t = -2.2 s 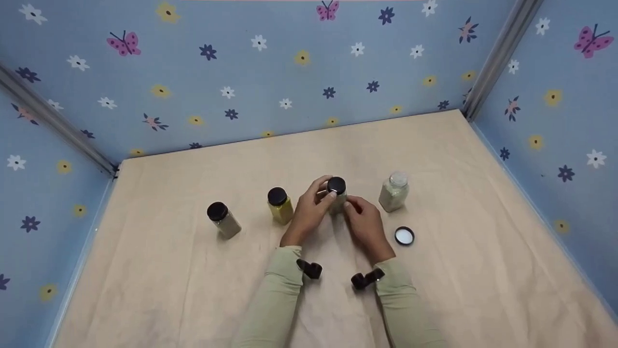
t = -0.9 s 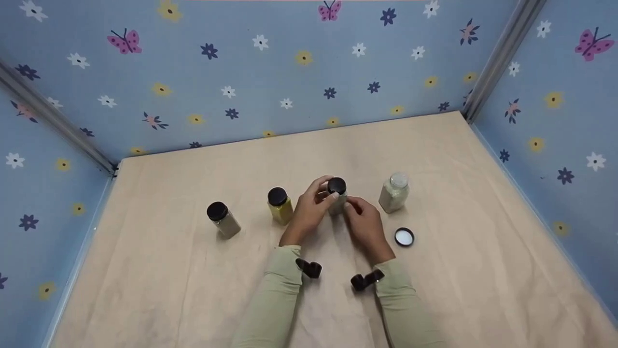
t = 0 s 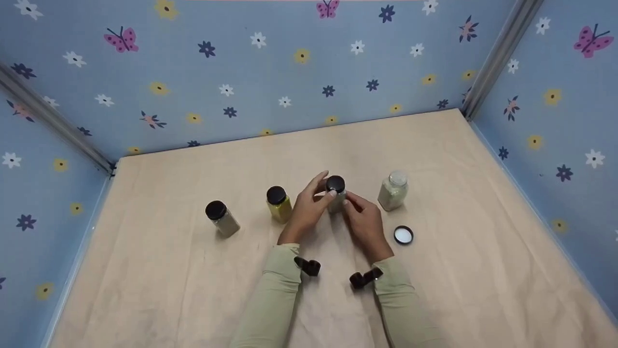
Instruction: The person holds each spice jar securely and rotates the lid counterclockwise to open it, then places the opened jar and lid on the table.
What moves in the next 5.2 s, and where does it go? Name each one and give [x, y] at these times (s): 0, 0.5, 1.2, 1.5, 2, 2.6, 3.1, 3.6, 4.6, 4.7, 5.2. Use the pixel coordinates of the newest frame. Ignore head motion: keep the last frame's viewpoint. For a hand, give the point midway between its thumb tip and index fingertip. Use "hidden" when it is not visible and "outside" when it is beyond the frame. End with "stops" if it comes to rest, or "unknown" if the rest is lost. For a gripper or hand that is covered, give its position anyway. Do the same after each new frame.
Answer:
black lid of the green spice jar: [335, 184] [336, 184] [336, 183] [336, 184] [335, 183] [330, 182] [321, 187] [319, 200] [325, 219] [325, 220] [332, 224]
left hand: [325, 177] [327, 178] [326, 180] [327, 176] [330, 178] [325, 175] [317, 182] [315, 194] [322, 216] [323, 218] [330, 219]

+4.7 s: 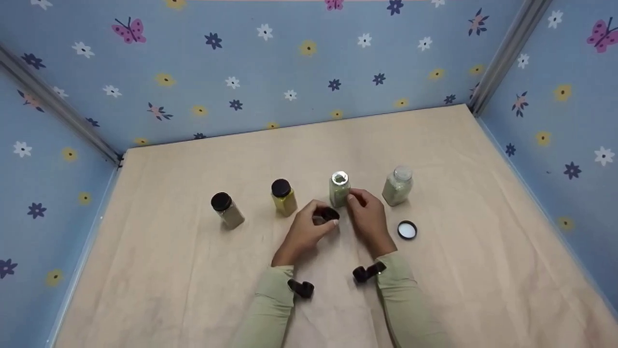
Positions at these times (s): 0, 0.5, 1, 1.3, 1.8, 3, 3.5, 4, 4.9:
black lid of the green spice jar: [329, 214] [336, 217] [340, 221] [342, 220] [345, 221] [348, 228] stops
left hand: [327, 211] [334, 212] [337, 218] [340, 216] [342, 214] [342, 215] [312, 207] [291, 210] [267, 209]
right hand: [341, 188] [342, 188] [343, 188] [343, 189] [344, 189] [346, 192] [337, 195] [321, 199] [293, 195]

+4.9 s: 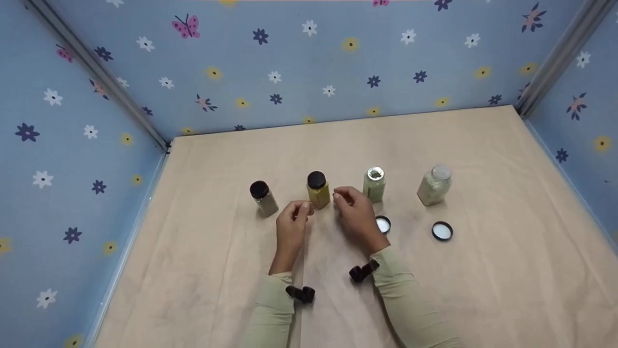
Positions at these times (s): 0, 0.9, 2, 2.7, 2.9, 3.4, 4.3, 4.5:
left hand: [302, 199] [295, 187] [302, 177] [306, 172] [308, 173] stops

